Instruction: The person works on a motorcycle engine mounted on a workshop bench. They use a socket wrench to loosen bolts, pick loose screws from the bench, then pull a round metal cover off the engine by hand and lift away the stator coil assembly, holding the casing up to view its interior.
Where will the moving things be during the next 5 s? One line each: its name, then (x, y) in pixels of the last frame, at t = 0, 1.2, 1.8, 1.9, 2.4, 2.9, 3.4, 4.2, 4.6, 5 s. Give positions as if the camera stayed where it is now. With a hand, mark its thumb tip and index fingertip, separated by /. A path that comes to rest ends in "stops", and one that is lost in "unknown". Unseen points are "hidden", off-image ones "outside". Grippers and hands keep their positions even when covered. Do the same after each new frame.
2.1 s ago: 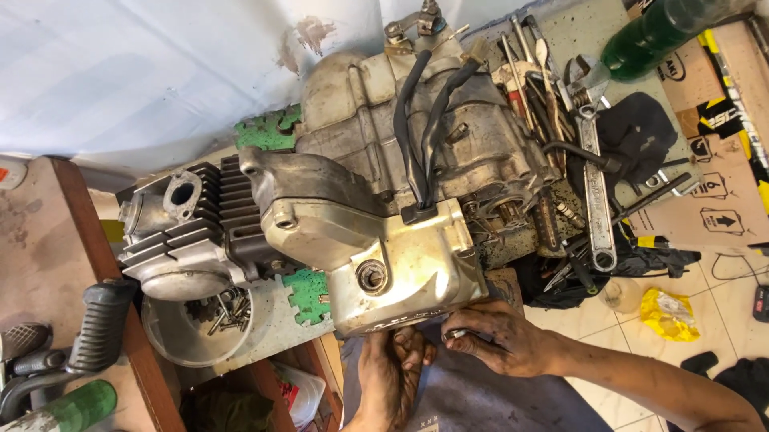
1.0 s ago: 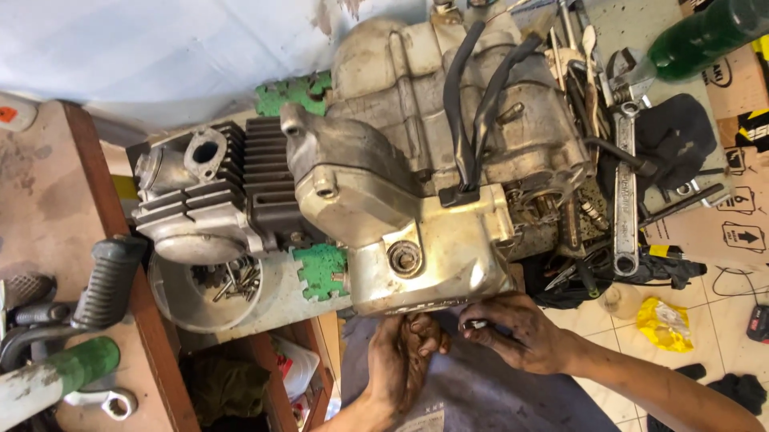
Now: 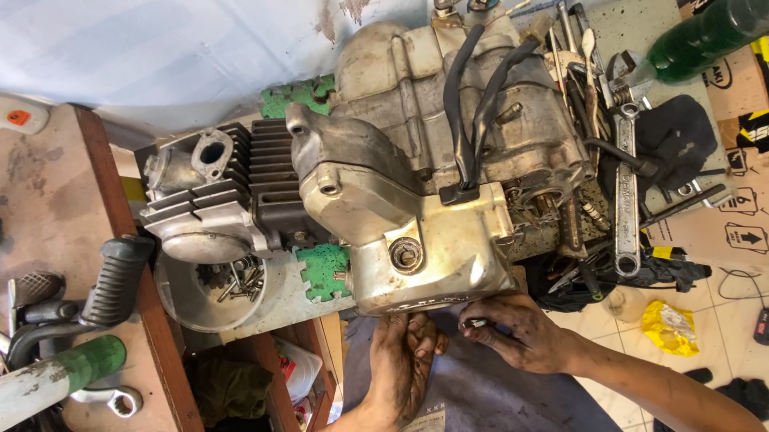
long steel bolt: hidden hidden hidden hidden hidden (407, 355) (317, 351) (192, 293) hidden hidden
small shiny metal socket: (477, 323) (474, 327) (472, 337) (469, 337) (469, 338) (411, 343) (338, 351) (217, 303) (288, 385) (457, 245)
left hand: (401, 307)/(414, 317) (398, 308)/(417, 323) (398, 308)/(414, 324) (398, 310)/(419, 312) (400, 318)/(418, 331) (410, 391)/(412, 396) (338, 351)/(330, 338) (197, 307)/(180, 300) (266, 344)/(254, 343) (407, 321)/(352, 278)
right hand: (467, 335)/(461, 326) (466, 340)/(460, 330) (460, 348)/(457, 340) (459, 347)/(456, 339) (458, 347)/(455, 340) (415, 350)/(390, 328) (348, 360)/(331, 339) (213, 316)/(197, 269) (304, 390)/(253, 362) (529, 288)/(530, 235)

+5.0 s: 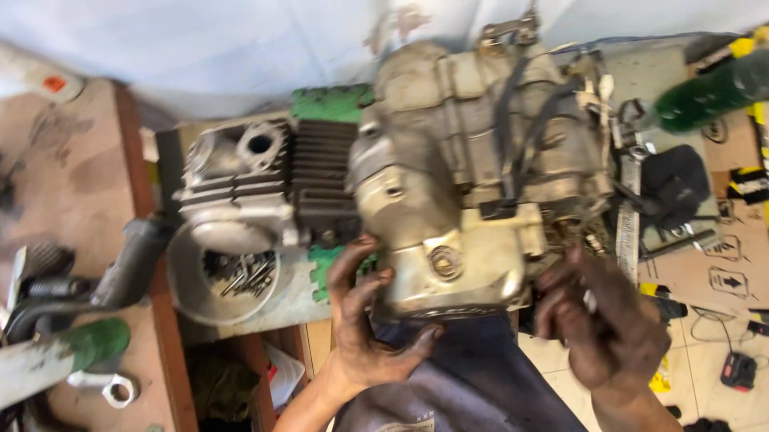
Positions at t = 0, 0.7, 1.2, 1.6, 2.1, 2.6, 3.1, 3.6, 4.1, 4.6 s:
small shiny metal socket: (482, 254) (619, 150) hidden hidden hidden hidden hidden hidden hidden hidden
left hand: (434, 325)/(390, 277) (389, 265)/(370, 225) (419, 295)/(391, 236) (433, 296)/(425, 244) (450, 299)/(453, 278) (403, 313)/(373, 258) (446, 211)/(357, 120) (435, 172)/(380, 124) (417, 145)/(389, 128) (403, 132)/(366, 113)
right hand: (560, 300)/(568, 248) (619, 163)/(618, 144) (561, 232)/(564, 192) (538, 244)/(544, 208) (491, 298)/(503, 242) (583, 224)/(645, 178) (562, 225)/(603, 167) (528, 222)/(609, 143) (534, 222)/(609, 130) (536, 223)/(624, 157)

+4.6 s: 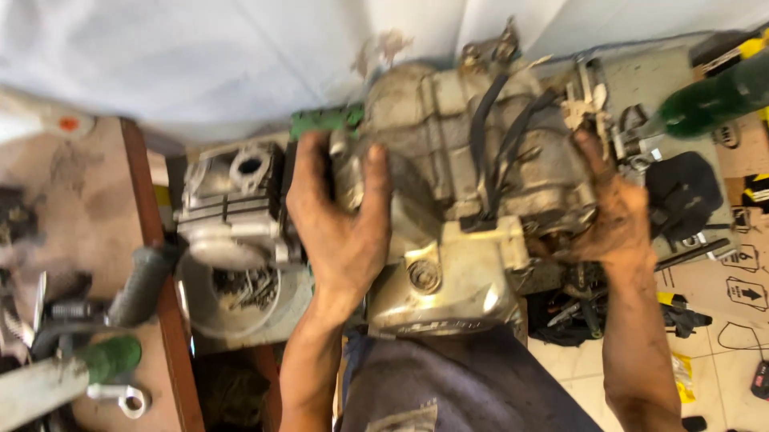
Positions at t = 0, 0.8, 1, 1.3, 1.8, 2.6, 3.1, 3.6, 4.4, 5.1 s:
motorcycle engine: (427, 200) (432, 192) (433, 190) (434, 194) (432, 197) (427, 186) (428, 194) (424, 200) (313, 230) (255, 266)
left hand: (374, 150)/(343, 133) (373, 137)/(353, 141) (380, 139)/(357, 139) (380, 142)/(358, 134) (381, 145)/(358, 143) (386, 147)/(361, 145) (390, 155)/(363, 140) (387, 157)/(360, 144) (356, 209)/(297, 125) (307, 215)/(295, 153)
right hand: (530, 232)/(609, 166) (460, 319)/(457, 288) (450, 331)/(441, 306) (454, 336)/(443, 310) (465, 333)/(454, 312) (450, 331)/(483, 360) (538, 264)/(545, 243) (397, 272)/(395, 140) (406, 253)/(355, 187) (371, 274)/(317, 212)

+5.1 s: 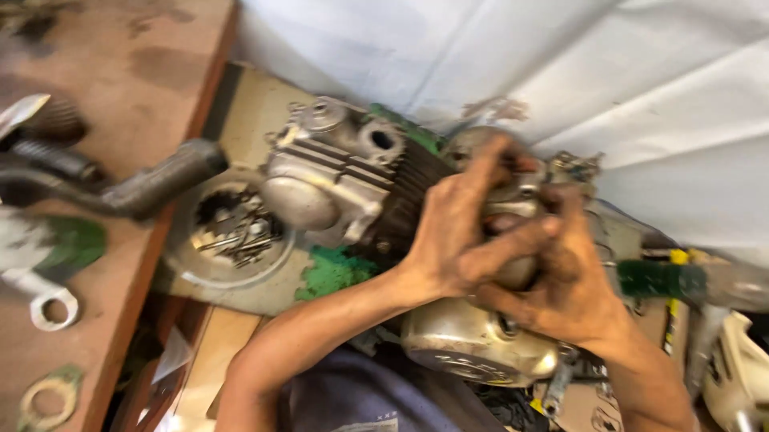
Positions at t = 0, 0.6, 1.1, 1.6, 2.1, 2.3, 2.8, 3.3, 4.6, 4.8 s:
motorcycle engine: (499, 246) (508, 242) (508, 242) (509, 244) (511, 245) (513, 247) (503, 249) (524, 252) (507, 276) (506, 276)
cylindrical metal starter motor: hidden (392, 325) (397, 315) (379, 317) (355, 319) (348, 309) (451, 199) (670, 149) (668, 248) (662, 250)
left hand: (552, 222)/(527, 156) (406, 339)/(401, 303) (385, 366)/(403, 283) (388, 356)/(403, 283) (327, 353)/(352, 273) (326, 341)/(335, 264) (422, 232)/(430, 123) (588, 169)/(672, 79) (593, 305)/(589, 246) (588, 300)/(587, 249)
right hand: (471, 290)/(502, 216) (474, 284)/(493, 218) (477, 283)/(495, 219) (482, 287)/(498, 219) (485, 290)/(500, 222) (486, 292)/(505, 225) (477, 290)/(550, 194) (541, 285)/outside (692, 286)/(741, 270) (682, 293)/(730, 286)

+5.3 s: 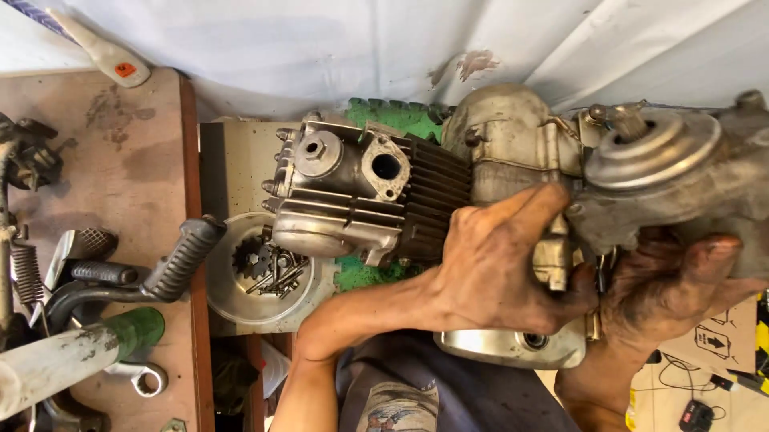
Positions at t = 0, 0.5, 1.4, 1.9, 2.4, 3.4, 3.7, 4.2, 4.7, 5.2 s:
motorcycle engine: (529, 234) (497, 269) (491, 279) stops
cylindrical metal starter motor: (703, 180) (609, 270) (584, 243) (593, 251) (591, 257) (340, 211) (200, 172) (58, 142) (64, 148) (31, 160)
left hand: (579, 281)/(568, 206) (545, 357)/(526, 315) (558, 301)/(513, 193) (564, 304)/(524, 193) (561, 311)/(520, 200) (242, 335)/(155, 259) (70, 319)/outside (19, 198)/outside (32, 197)/outside outside
right hand: (714, 239)/(763, 199) (667, 321)/(731, 280) (620, 307)/(702, 282) (636, 322)/(738, 287) (629, 325)/(728, 297) (342, 308)/(332, 191) (189, 254)/(153, 140) (62, 184)/(45, 112) (68, 184)/(53, 122) (69, 179)/(21, 111)

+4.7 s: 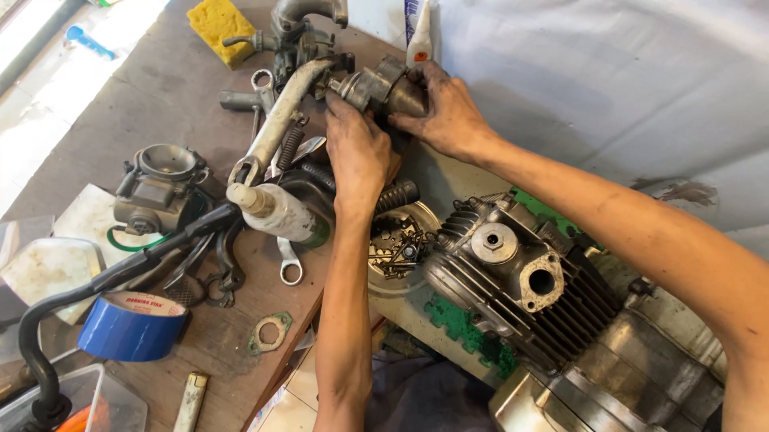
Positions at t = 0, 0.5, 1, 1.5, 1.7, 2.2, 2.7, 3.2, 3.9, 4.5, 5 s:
motorcycle engine: (631, 362) (631, 362) (631, 362) (648, 402) (639, 402) (625, 389) (608, 400) (621, 393) (615, 371) (643, 382) (657, 366)
cylindrical metal starter motor: (382, 91) (386, 94) (454, 124) stops
left hand: (368, 117)/(330, 89) (375, 114)/(333, 85) outside outside outside outside outside outside (672, 423)/(676, 425) outside/(723, 411) outside/(758, 417)
right hand: (392, 123)/(412, 78) (444, 134)/(449, 74) outside outside outside outside outside outside outside outside outside

